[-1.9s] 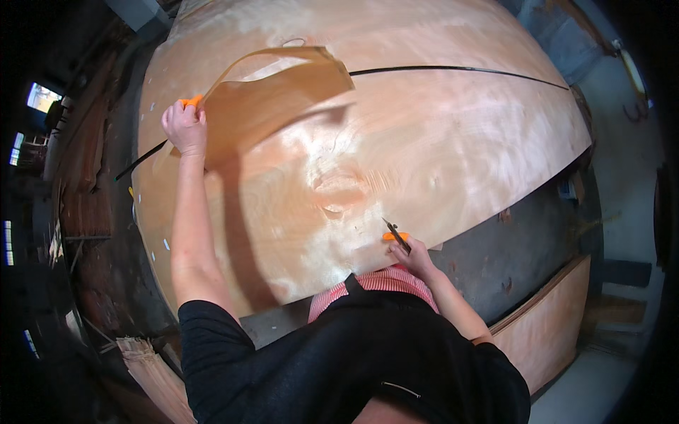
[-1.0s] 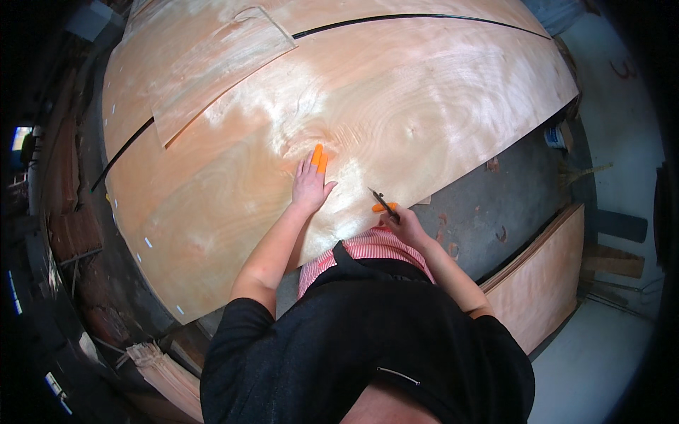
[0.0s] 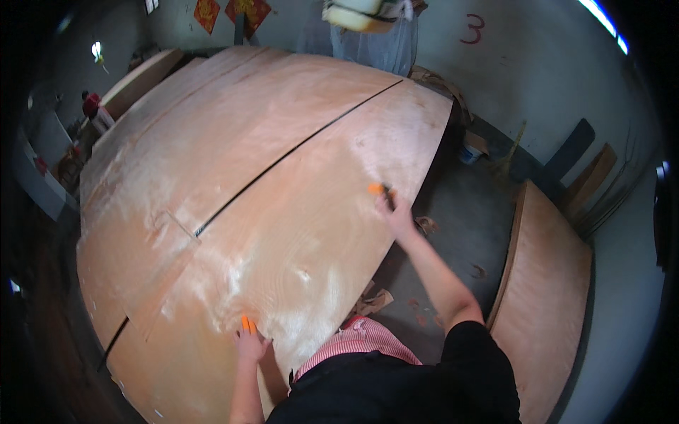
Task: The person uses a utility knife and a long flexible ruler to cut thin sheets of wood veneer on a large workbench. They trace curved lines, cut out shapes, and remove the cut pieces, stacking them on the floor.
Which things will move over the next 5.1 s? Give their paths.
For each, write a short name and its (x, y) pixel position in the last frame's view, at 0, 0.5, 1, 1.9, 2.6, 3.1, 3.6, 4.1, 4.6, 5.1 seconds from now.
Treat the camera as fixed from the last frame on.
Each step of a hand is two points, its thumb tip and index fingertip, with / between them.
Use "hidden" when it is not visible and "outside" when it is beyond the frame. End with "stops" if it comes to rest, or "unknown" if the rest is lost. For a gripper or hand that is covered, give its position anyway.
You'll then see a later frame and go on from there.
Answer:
utility knife: (388, 196) (410, 25) (397, 73) (412, 66) (431, 54) (421, 98) (337, 219) (334, 247) (316, 283) (276, 290)
white tape strip: hidden (389, 5) (382, 47) (389, 87) (408, 79) (385, 121) (340, 241) (336, 265) (309, 291) (279, 302)
left hand: (270, 340)/(250, 322) (270, 343)/(247, 326) (268, 343)/(246, 324) (271, 344)/(247, 324) (272, 342)/(251, 323) (273, 342)/(250, 323) (275, 340)/(254, 321) (277, 337)/(257, 321) (278, 323)/(256, 312) (275, 321)/(255, 309)
right hand: (378, 199)/(379, 198) (397, 9)/(392, 9) (380, 71)/(379, 70) (402, 46)/(395, 49) (417, 43)/(408, 42) (414, 81)/(406, 80) (329, 222)/(331, 226) (329, 256)/(327, 258) (311, 292)/(312, 296) (272, 300)/(276, 302)

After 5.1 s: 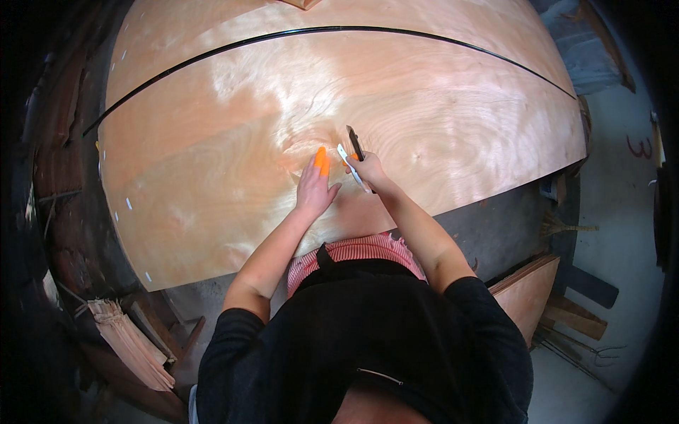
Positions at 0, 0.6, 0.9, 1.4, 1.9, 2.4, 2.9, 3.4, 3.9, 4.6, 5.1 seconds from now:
utility knife: (359, 152) (367, 175) (388, 158) (329, 148) (329, 139) (344, 183) (363, 169) (301, 152) (291, 150) (311, 189) (278, 261)
white tape strip: (351, 166) (355, 172) (377, 167) (307, 143) (324, 147) (331, 182) (347, 176) (283, 159) (293, 167) (306, 207) (280, 281)
left hand: (338, 185)/(328, 158) (344, 192)/(347, 163) (343, 187)/(344, 162) (312, 179)/(299, 156) (304, 164)/(303, 160) (322, 205)/(322, 182) (321, 198)/(315, 176) (296, 190)/(285, 174) (297, 186)/(283, 167) (301, 205)/(304, 207) (279, 285)/(275, 285)
right hand: (347, 159)/(348, 163) (366, 183)/(366, 189) (384, 171)/(386, 178) (315, 151)/(318, 157) (336, 148)/(342, 152) (333, 189)/(334, 195) (355, 180)/(355, 182) (288, 162)/(292, 164) (292, 167)/(300, 167) (311, 209)/(317, 208) (284, 282)/(285, 271)

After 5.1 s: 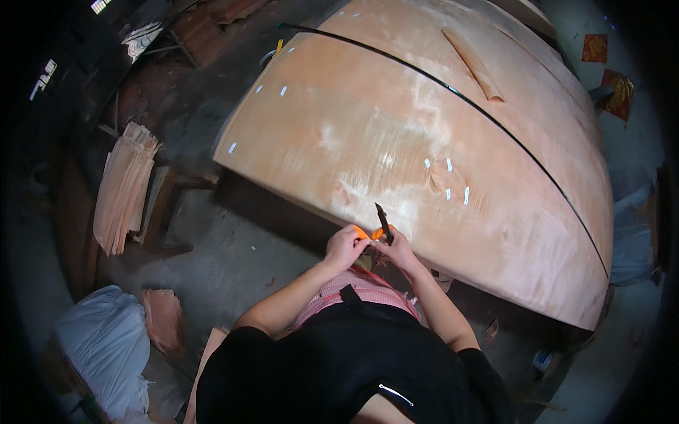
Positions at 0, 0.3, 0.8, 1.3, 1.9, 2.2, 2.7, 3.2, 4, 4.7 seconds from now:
utility knife: (384, 224) (328, 241) (213, 222) (179, 176) (212, 97) (274, 81) (336, 71) (311, 88) (266, 121) (270, 75)
long black flexible rod: (462, 95) (462, 95) (462, 95) (462, 95) (462, 95) (462, 95) (462, 95) (462, 95) (420, 117) (450, 69)
white tape strip: (369, 241) (313, 260) (204, 236) (168, 187) (199, 99) (255, 75) (322, 65) (317, 58) stops
left hand: (367, 242)/(363, 240) (310, 260)/(305, 259) (205, 236)/(203, 234) (171, 191)/(169, 190) (198, 105)/(198, 103) (254, 77)/(255, 76) (304, 68)/(316, 57) (304, 69)/(316, 67) (281, 58)/(282, 56) (327, 17)/(328, 18)
right hand: (372, 243)/(378, 237) (317, 260)/(322, 246) (210, 239)/(213, 231) (176, 193)/(178, 186) (203, 107)/(207, 104) (259, 85)/(264, 85) (323, 70)/(328, 73) (310, 83)/(311, 86) (265, 116)/(270, 117) (263, 76)/(269, 74)

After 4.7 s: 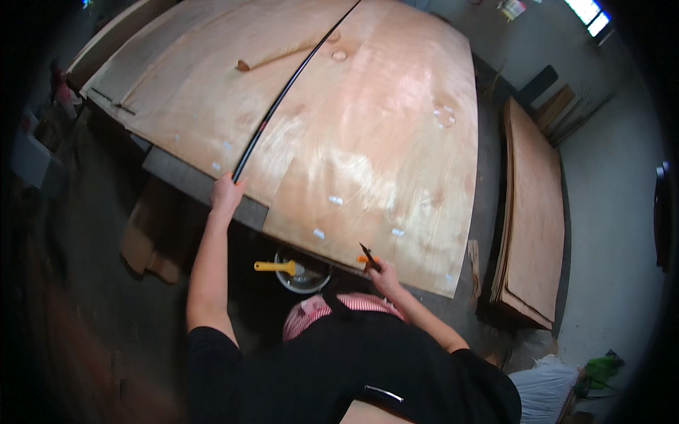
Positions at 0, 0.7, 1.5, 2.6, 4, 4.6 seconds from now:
utility knife: (370, 258) (307, 262) (462, 271) (427, 272) (547, 308) (564, 319)
long black flexible rod: (292, 81) (372, 167) (366, 289) (403, 316) (533, 321) (550, 334)
large patched veneer sheet: (393, 143) (393, 143) (419, 160) (445, 148) (514, 189) (534, 213)
left hand: (246, 179)/(235, 182) (341, 315)/(333, 308) (378, 320)/(376, 317) (405, 318)/(401, 308) (480, 296)/(473, 297) (488, 285)/(485, 293)
right hand: (368, 269)/(363, 262) (298, 257)/(293, 245) (463, 262)/(461, 257) (416, 277)/(419, 273) (550, 303)/(550, 306) (565, 318)/(563, 320)

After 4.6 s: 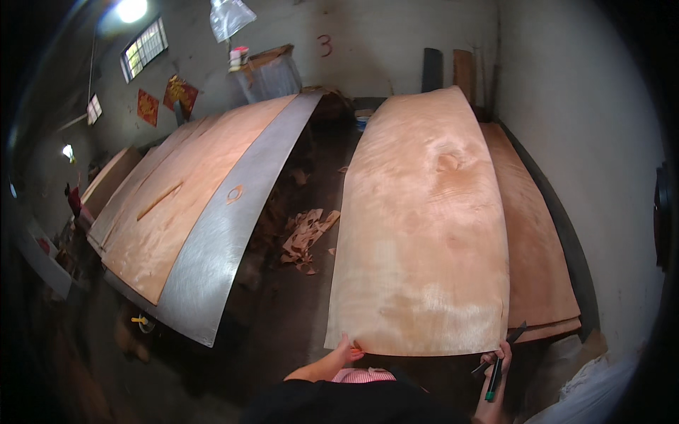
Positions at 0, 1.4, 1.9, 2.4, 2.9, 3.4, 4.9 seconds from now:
utility knife: (504, 346) hidden (585, 301) (574, 298) (564, 314) (557, 315) (556, 318)
long black flexible rod: (494, 378) (587, 311) (585, 316) (575, 319) (565, 333) (560, 334) (558, 337)
large patched veneer sheet: (422, 212) (529, 212) (535, 221) (510, 243) (487, 266) (478, 274) (484, 272)
left hand: (345, 333)/(358, 344) (464, 318)/(465, 323) (479, 320)/(482, 324) (476, 319)/(478, 321) (440, 335)/(439, 338) (439, 336)/(441, 338) (427, 341)/(428, 344)
right hand: (506, 343)/(503, 349) (582, 301)/(584, 306) (579, 300)/(581, 306) (569, 299)/(570, 298) (560, 317)/(564, 315) (554, 320)/(558, 320) (552, 322)/(556, 323)

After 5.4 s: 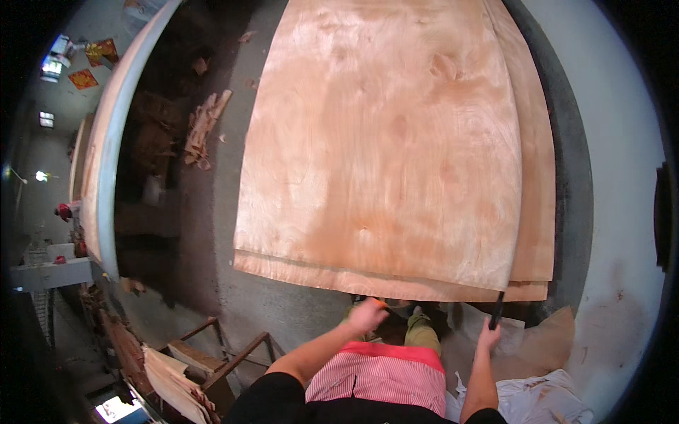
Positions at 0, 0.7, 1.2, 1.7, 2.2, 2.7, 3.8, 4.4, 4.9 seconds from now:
long black flexible rod: (498, 307) (569, 212) (487, 142) (331, 165) (235, 124) (114, 141) (88, 136) stops
large patched veneer sheet: (382, 127) (401, 94) stops
large veneer sheet: (101, 148) (101, 148) (101, 148) (101, 148) (101, 148) (101, 148) (101, 148) (83, 194) (85, 197)
left hand: (383, 314)/(380, 307) (405, 333)/(403, 324) (300, 324)/(299, 313) (245, 356)/(245, 351) (216, 325)/(219, 319) (167, 296)/(170, 291) (105, 254)/(105, 258) (106, 254)/(104, 260) (100, 255)/(102, 260)
right hand: (488, 319)/(493, 321) (538, 359)/(541, 363) (442, 364)/(448, 363) (360, 370)/(371, 365) (306, 342)/(316, 338) (166, 258)/(172, 258) (117, 185)/(120, 190) (113, 192)/(116, 196) (113, 194)/(115, 197)

